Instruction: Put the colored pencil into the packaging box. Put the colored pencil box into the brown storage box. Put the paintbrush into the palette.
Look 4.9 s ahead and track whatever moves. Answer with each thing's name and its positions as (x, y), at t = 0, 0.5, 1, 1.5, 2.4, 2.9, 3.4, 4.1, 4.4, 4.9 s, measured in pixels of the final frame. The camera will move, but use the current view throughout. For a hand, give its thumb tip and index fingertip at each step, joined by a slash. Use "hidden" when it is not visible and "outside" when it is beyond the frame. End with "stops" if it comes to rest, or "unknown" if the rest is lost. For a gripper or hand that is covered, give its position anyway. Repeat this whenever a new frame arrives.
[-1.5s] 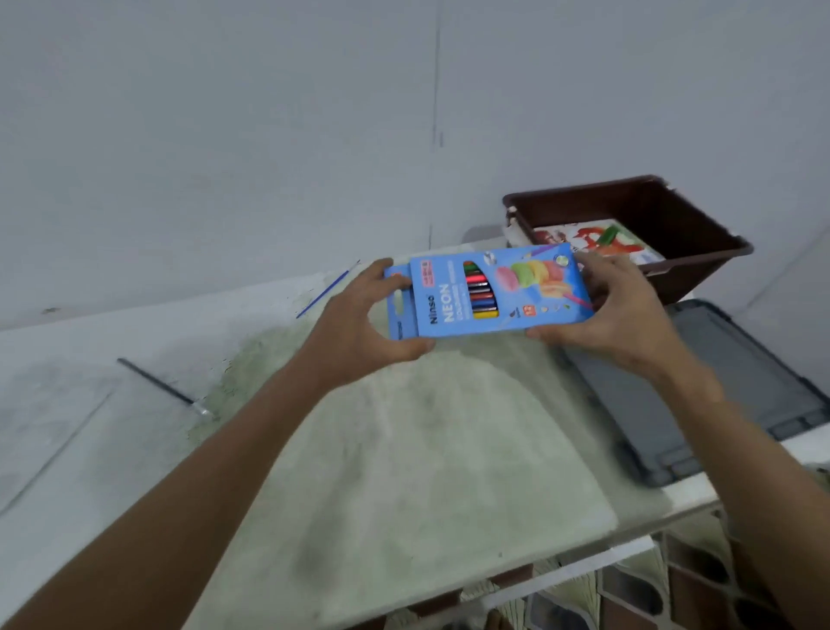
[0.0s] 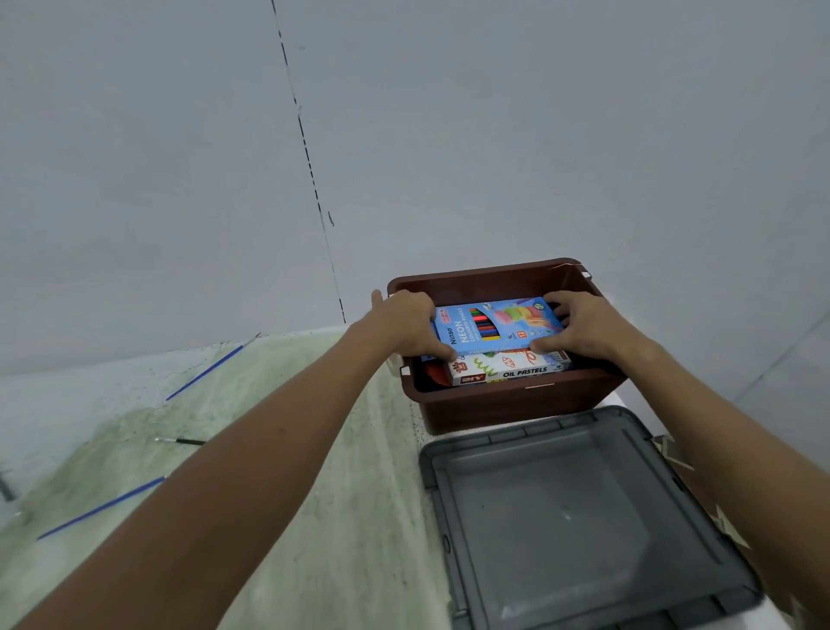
white paint palette: outside outside outside outside (76, 467) (139, 599) (142, 594) stops
blue paintbrush: (110, 504) (110, 504) (110, 504) (110, 504) (110, 504) (110, 504) (110, 504) (128, 493) (138, 492) (116, 486)
left hand: (462, 353)/(431, 321) (260, 384)/(256, 360) outside outside outside (29, 621)/(43, 578) (26, 581)/(31, 560) (95, 521)/(103, 495) (94, 513)/(106, 501) (77, 501)/(90, 498)
right hand: (530, 349)/(544, 298) (282, 377)/(283, 344) outside outside (134, 454)/(176, 429) (205, 585)/(200, 539) (196, 558)/(215, 524) (202, 420)/(221, 364) (186, 366)/(200, 354) (205, 396)/(207, 393)

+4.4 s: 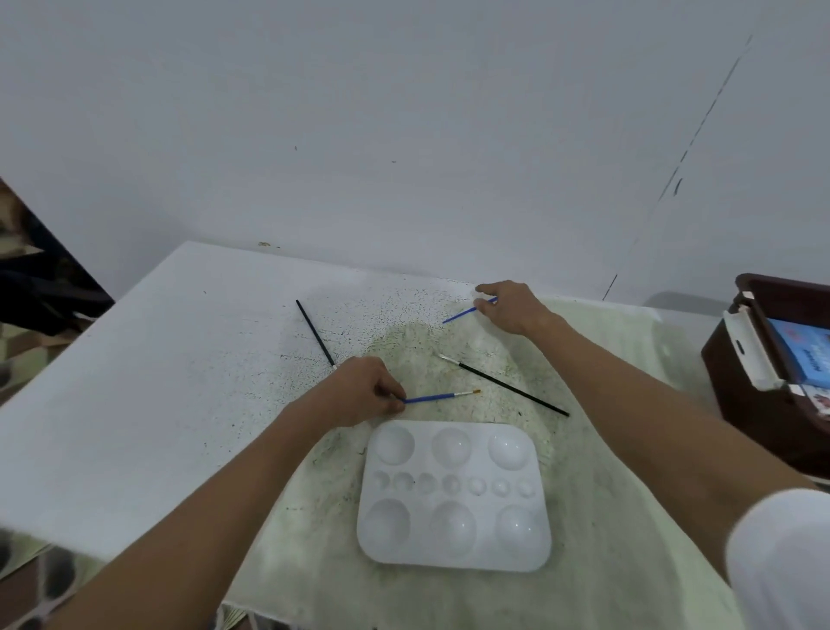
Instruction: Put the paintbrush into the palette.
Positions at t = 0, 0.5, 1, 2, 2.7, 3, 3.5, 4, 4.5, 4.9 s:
blue paintbrush: (432, 397) (417, 386) (321, 346) (337, 356) (366, 373) (377, 396) (391, 403) (418, 403) (438, 440) (435, 450)
blue paintbrush: (475, 308) (483, 318) (492, 360) (491, 383) (503, 383) (472, 448) (443, 494) (443, 494) (443, 494) outside
black paintbrush: (319, 338) (319, 338) (319, 338) (322, 360) (349, 380) (358, 419) (405, 445) (443, 429) (462, 448) (449, 465)
black paintbrush: (504, 386) (504, 386) (504, 386) (505, 389) (516, 390) (487, 456) (441, 482) (448, 510) stops
left hand: (403, 403)/(406, 395) (391, 387)/(395, 387) (291, 341)/(298, 344) (313, 356)/(318, 365) (347, 380)/(354, 384) (361, 419)/(370, 411) (401, 434)/(402, 434) (435, 424)/(426, 430) (452, 592)/(447, 519) outside
right hand: (475, 299)/(477, 290) (483, 332)/(481, 329) (516, 367)/(507, 366) (511, 390)/(505, 382) (523, 392)/(515, 390) (491, 459)/(481, 453) (451, 478)/(449, 449) (447, 445)/(443, 444) (482, 463)/(476, 459) (486, 471)/(478, 470)

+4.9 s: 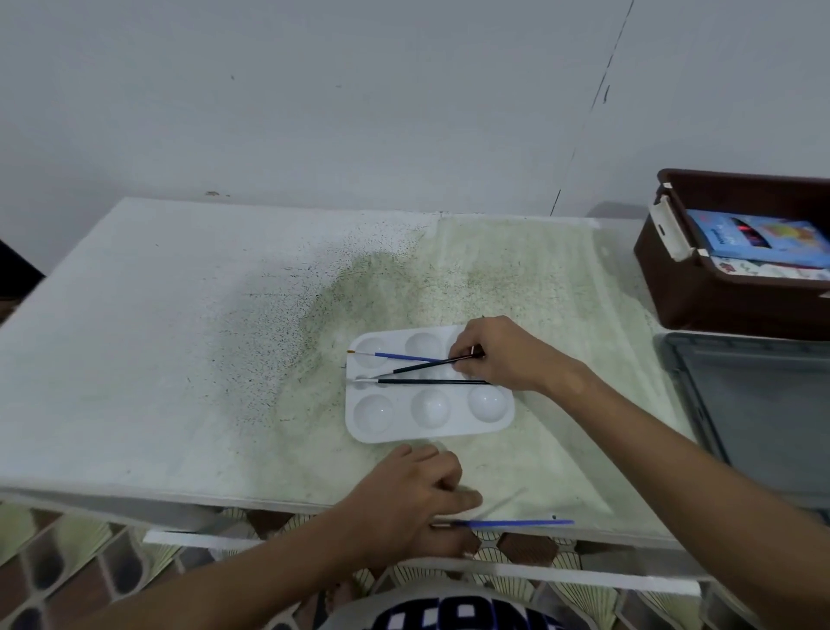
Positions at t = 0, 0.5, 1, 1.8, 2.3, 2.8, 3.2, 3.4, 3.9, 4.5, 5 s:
white paint palette: (428, 382) (428, 382) (428, 382) (428, 382) (428, 382) (437, 373) (432, 374) (426, 368) (563, 246) (819, 213) (779, 244)
blue paintbrush: (411, 357) (411, 359) (414, 361) (419, 368) (429, 368) (432, 364) (426, 365) (420, 360) (548, 236) (803, 202) (772, 231)
blue paintbrush: (503, 522) (504, 521) (500, 513) (470, 443) (429, 378) (432, 374) (432, 376) (426, 371) (552, 252) (797, 214) (763, 241)
black paintbrush: (425, 365) (428, 377) (429, 378) (440, 370) (442, 370) (452, 367) (448, 370) (441, 364) (572, 244) (820, 210) (783, 234)
black paintbrush: (427, 382) (427, 382) (427, 382) (438, 381) (440, 377) (449, 372) (443, 372) (435, 365) (575, 242) outside (795, 232)
left hand: (475, 536)/(479, 505) (468, 533)/(480, 505) (469, 533)/(479, 506) (441, 450)/(449, 438) (406, 379)/(409, 363) (387, 374)/(379, 345) (374, 373)/(375, 354) (369, 366)/(373, 350) (491, 243)/(492, 227) (755, 197)/(741, 190) (731, 221)/(708, 223)
right hand: (459, 362)/(452, 364) (451, 375)/(449, 361) (455, 385)/(449, 367) (471, 378)/(460, 366) (469, 387)/(464, 358) (490, 382)/(487, 349) (490, 379)/(484, 355) (486, 375)/(478, 355) (633, 264)/(625, 240) outside outside/(808, 232)

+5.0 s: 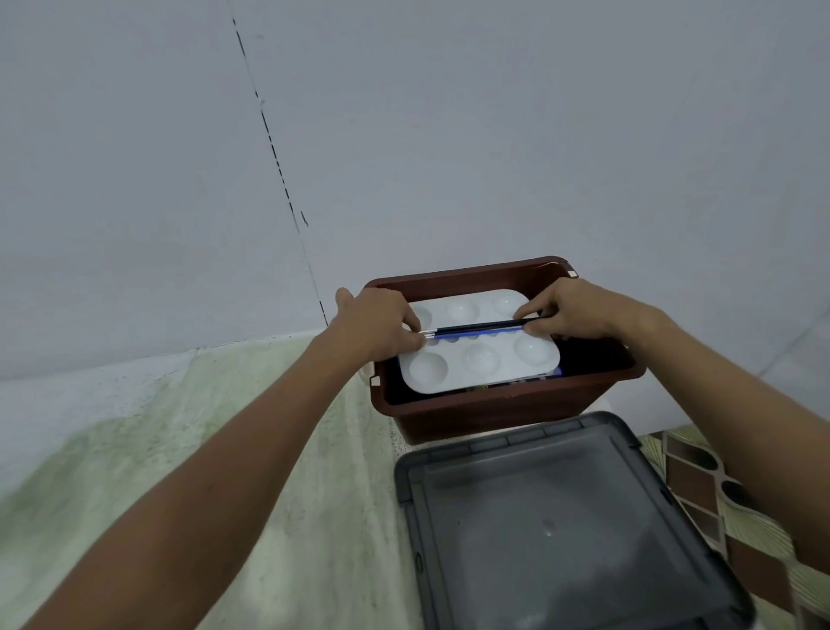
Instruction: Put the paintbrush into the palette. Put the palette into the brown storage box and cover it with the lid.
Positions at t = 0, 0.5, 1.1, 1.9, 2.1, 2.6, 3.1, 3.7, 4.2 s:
white paint palette: (476, 340) (477, 340) (478, 341) (481, 365) stops
gray plastic lid: (558, 530) (558, 530) (558, 530) (539, 519) (534, 511) (516, 462) (505, 203) (493, 243) (486, 314)
left hand: (429, 327)/(420, 327) (430, 333)/(420, 317) (431, 338)/(418, 312) (453, 576)/(410, 506) (468, 615)/(412, 565) outside/(347, 526) (275, 248)/(325, 227) (356, 273)/(376, 252) (393, 402)/(395, 315)
right hand: (524, 325)/(511, 317) (522, 331)/(515, 312) (524, 335)/(517, 309) (629, 591)/(632, 493) outside/(660, 526) outside/(732, 488) outside/(709, 230) (706, 254)/(617, 248) (645, 367)/(614, 274)

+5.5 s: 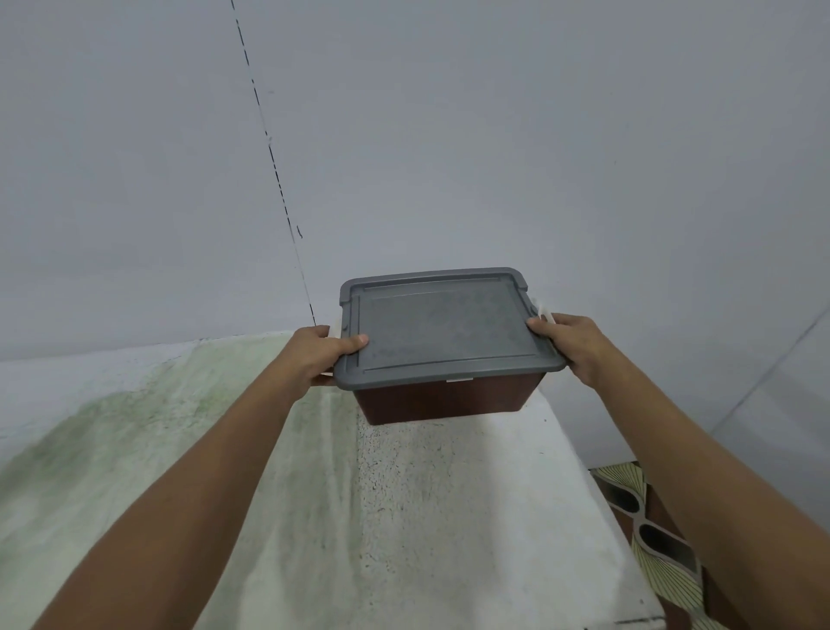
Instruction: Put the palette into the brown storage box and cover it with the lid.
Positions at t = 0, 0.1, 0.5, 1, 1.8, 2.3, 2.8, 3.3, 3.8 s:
gray plastic lid: (444, 325) (444, 324) (442, 324) (441, 324) (363, 332) (120, 370) outside outside (23, 330)
brown storage box: (449, 366) (449, 366) (449, 366) (441, 357) (333, 360) outside outside outside outside
left hand: (369, 338)/(332, 334) (367, 336)/(324, 328) (364, 332)/(351, 309) (363, 329)/(354, 306) (312, 362)/(267, 319) (53, 406)/(29, 354) outside outside outside
right hand: (528, 324)/(529, 327) (530, 321)/(528, 322) (537, 322)/(540, 336) (512, 332)/(530, 300) (411, 367)/(447, 307) (151, 420)/(231, 339) outside/(94, 382) outside/(99, 368) (37, 382)/(126, 337)

